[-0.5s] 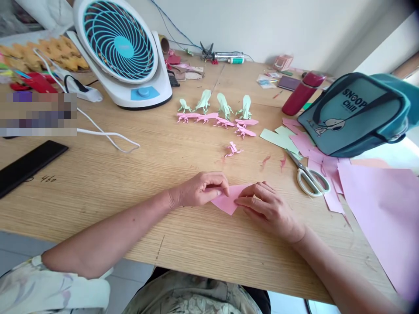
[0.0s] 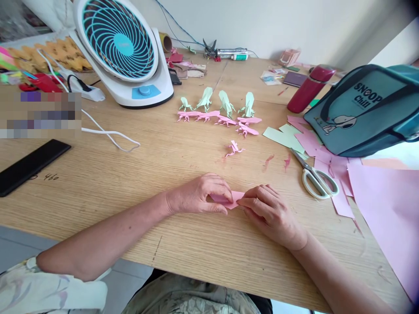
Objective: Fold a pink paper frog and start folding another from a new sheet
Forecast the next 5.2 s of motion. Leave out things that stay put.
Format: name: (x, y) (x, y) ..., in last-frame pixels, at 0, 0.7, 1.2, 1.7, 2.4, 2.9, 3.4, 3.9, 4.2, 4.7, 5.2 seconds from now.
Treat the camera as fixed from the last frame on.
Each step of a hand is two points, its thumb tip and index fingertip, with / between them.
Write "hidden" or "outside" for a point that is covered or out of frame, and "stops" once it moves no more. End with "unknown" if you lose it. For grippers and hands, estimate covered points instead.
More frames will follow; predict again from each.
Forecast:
left hand: (230, 214)/(234, 205) (228, 210)/(232, 208) (223, 199)/(228, 203) (235, 205)/(236, 204) (237, 205)/(227, 206) (235, 202)/(234, 203) (235, 202)/(232, 205) (236, 203)/(231, 205) (237, 200)/(230, 204) (234, 193)/(228, 199) (232, 193)/(227, 197)
right hand: (245, 205)/(239, 206) (244, 207)/(235, 207) (243, 204)/(239, 202) (243, 203)/(240, 205) (248, 201)/(247, 210) (250, 200)/(248, 206) (249, 203)/(248, 210) (251, 204)/(248, 208) (254, 203)/(250, 205) (252, 201)/(251, 205) (249, 198)/(253, 205)

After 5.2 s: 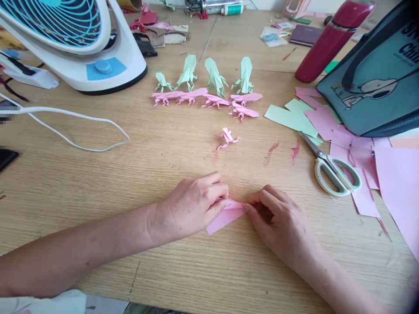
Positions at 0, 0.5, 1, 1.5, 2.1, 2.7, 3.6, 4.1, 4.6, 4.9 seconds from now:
folded pink paper triangle: (227, 215) (225, 214) (230, 218) (232, 222) (232, 225) (235, 229) (232, 220) stops
left hand: (226, 200)/(220, 205) (228, 209)/(221, 204) (230, 218)/(225, 209) (235, 222)/(231, 219) (225, 217)/(226, 223) (239, 228)/(231, 235) (244, 227)/(246, 229) (247, 229)/(262, 228) (247, 227)/(260, 227) (245, 224)/(259, 225)
right hand: (248, 205)/(253, 213) (247, 205)/(250, 209) (245, 212)/(246, 210) (245, 216)/(244, 217) (255, 218)/(256, 222) (253, 228)/(256, 232) (252, 222)/(253, 211) (252, 220)/(254, 206) stops

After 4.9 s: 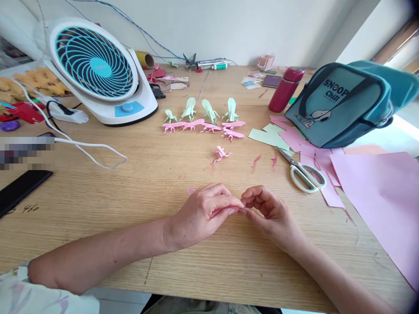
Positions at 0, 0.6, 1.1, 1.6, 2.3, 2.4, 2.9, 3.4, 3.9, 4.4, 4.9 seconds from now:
folded pink paper triangle: (227, 208) (224, 208) (224, 207) (229, 206) (230, 208) (231, 208) (232, 210) (230, 210) (229, 209) (227, 211) (226, 217)
left hand: (236, 209)/(246, 210) (233, 208)/(242, 210) (232, 206)/(237, 211) (235, 205)/(226, 210) (237, 204)/(230, 204) (237, 205)/(232, 205) (238, 205)/(235, 206) (233, 206)/(229, 209) (234, 207)/(223, 209) (225, 204)/(220, 206) (225, 207)/(222, 211)
right hand: (242, 209)/(243, 200) (238, 210)/(239, 212) (239, 210)/(238, 213) (243, 207)/(243, 212) (242, 207)/(242, 211) (240, 208)/(242, 212) (239, 209)/(243, 213) (241, 205)/(245, 213) (241, 206)/(245, 214) (241, 205)/(246, 213) (240, 209)/(246, 219)

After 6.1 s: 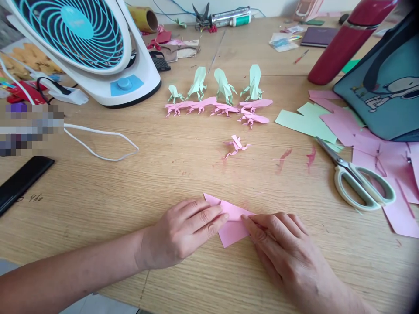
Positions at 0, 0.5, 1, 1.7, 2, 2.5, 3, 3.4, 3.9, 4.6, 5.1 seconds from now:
folded pink paper triangle: (231, 222) (230, 222) (231, 222) (232, 222) (231, 220) (231, 217) (233, 217) (232, 220) (227, 215) (241, 231) (240, 236)
left hand: (212, 227)/(228, 219) (215, 230)/(231, 219) (216, 232)/(232, 219) (212, 224)/(232, 224) (210, 219)/(226, 222) (211, 221)/(225, 220) (207, 217)/(227, 218) (213, 224)/(227, 220) (215, 234)/(232, 221) (213, 249)/(229, 251) (249, 216)/(255, 209)
right hand: (258, 238)/(242, 224) (257, 238)/(243, 224) (256, 238)/(243, 226) (276, 241)/(258, 232) (264, 247)/(244, 239) (267, 254)/(252, 245) (286, 282)/(258, 257) (276, 266)/(252, 247) (252, 244)/(239, 227) (260, 232)/(246, 216) (260, 235)/(243, 221)

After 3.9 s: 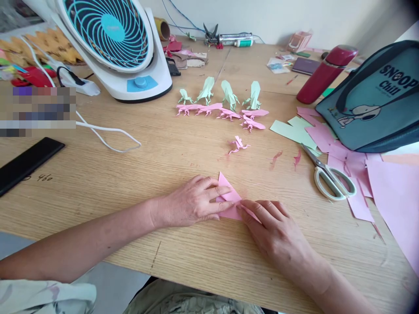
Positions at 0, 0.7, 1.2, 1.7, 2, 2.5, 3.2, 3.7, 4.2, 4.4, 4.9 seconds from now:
folded pink paper triangle: (229, 199) (242, 210) (239, 216) (240, 214) stops
left hand: (218, 215)/(233, 204) (219, 221)/(232, 223) (248, 199)/(253, 195) (246, 205)/(253, 199) (243, 207)/(251, 199) (241, 206)/(249, 199) (243, 208)/(250, 200) (241, 209)/(249, 199) (241, 215)/(251, 197) (240, 215)/(255, 194) (240, 215)/(251, 197)
right hand: (250, 221)/(239, 209) (256, 213)/(245, 201) (256, 215)/(242, 204) (259, 225)/(242, 212) (258, 231)/(241, 215) (253, 234)/(237, 222) (255, 235)/(241, 226) (254, 233)/(238, 222) (259, 218)/(247, 205) (253, 214)/(246, 200) (254, 222)/(246, 209)

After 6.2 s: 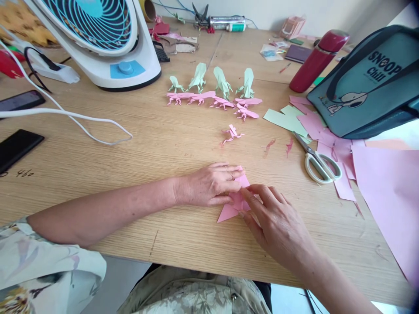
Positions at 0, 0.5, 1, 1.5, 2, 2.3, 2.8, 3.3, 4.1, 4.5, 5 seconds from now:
folded pink paper triangle: (237, 200) (238, 198) (237, 198) (238, 198) (237, 199) (239, 198) (236, 197) (232, 188) (233, 177) (232, 166) (233, 168)
left hand: (234, 201)/(241, 191) (236, 203)/(234, 193) (236, 202)/(233, 194) (236, 202)/(233, 193) (236, 200)/(237, 192) (235, 202)/(233, 194) (232, 203)/(251, 187) (228, 180)/(231, 167) (232, 171)/(225, 168) (236, 163)/(226, 162) (233, 159)/(226, 165)
right hand: (246, 211)/(240, 195) (253, 226)/(244, 214) (249, 222)/(240, 210) (250, 228)/(240, 212) (245, 214)/(239, 200) (252, 230)/(242, 218) (258, 198)/(247, 184) (245, 186)/(243, 174) (246, 173)/(249, 183) (237, 181)/(248, 189) (238, 182)/(254, 190)

